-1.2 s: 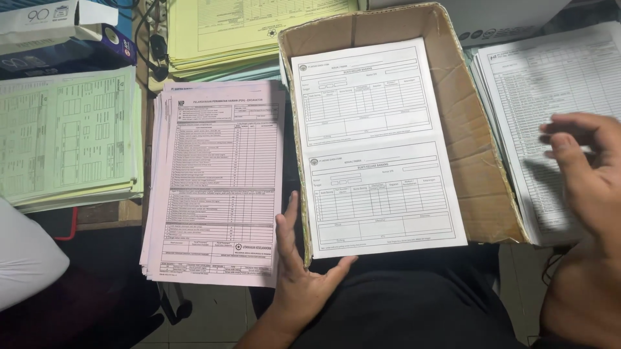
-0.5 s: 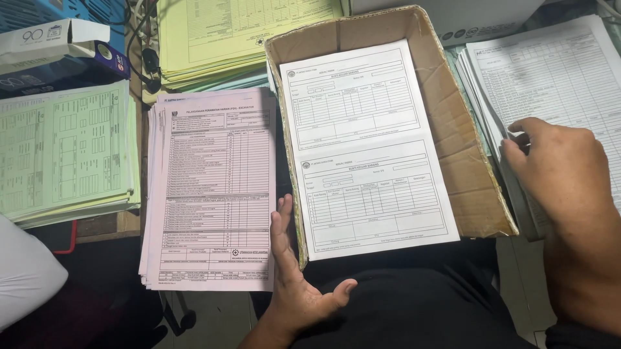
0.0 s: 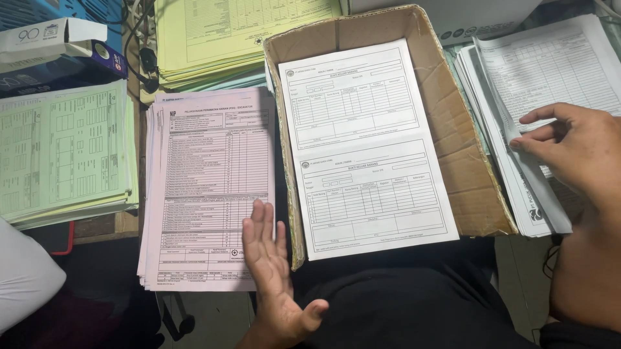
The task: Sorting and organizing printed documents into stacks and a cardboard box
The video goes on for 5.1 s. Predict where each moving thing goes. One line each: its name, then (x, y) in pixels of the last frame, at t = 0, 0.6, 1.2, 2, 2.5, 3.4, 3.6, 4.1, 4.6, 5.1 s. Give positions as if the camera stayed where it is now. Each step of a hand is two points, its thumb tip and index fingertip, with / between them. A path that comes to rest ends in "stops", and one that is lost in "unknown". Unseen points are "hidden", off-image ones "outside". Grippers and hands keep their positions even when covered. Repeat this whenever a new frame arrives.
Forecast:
pink checklist form sheet: (215, 191) (215, 191) (212, 191) (220, 166) (353, 161) (368, 168) (364, 160) (315, 162) stops
white checklist form sheet: (551, 111) (531, 119) (526, 116) (529, 118) (534, 116) (525, 120) (502, 128) (394, 155) (389, 167) (373, 169)
left hand: (327, 299)/(250, 219) (276, 227)/(250, 206) (248, 219)/(240, 201) (257, 224)/(252, 221) (445, 279)/(433, 198) (384, 268)/(405, 252) (375, 254)/(382, 254) (396, 315)/(384, 209) (358, 243)/(364, 214) (363, 329)/(380, 322)
right hand: (514, 139)/(521, 123) (516, 125)/(531, 115) (516, 125)/(528, 116) (516, 127)/(528, 116) (520, 123)/(530, 129) (548, 146)/(544, 129) (533, 147)/(558, 130) (406, 262)/(369, 201) (421, 297)/(375, 229) (412, 258)/(378, 239)

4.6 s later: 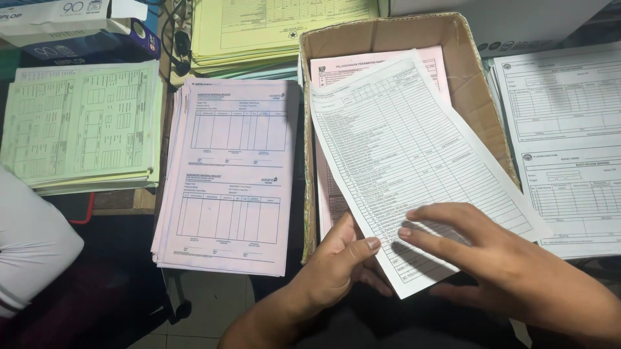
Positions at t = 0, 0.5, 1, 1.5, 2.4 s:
white checklist form sheet: (417, 170) (401, 170) (385, 154) stops
left hand: (379, 242)/(385, 214) (382, 325)/(395, 322) (338, 348)/(358, 332) (309, 259)/(277, 199) (285, 224)/(278, 205)
right hand: (437, 302)/(400, 229) (431, 263)/(400, 240) (391, 263)/(366, 209) (507, 185)/(532, 127) (522, 171)/(538, 168)

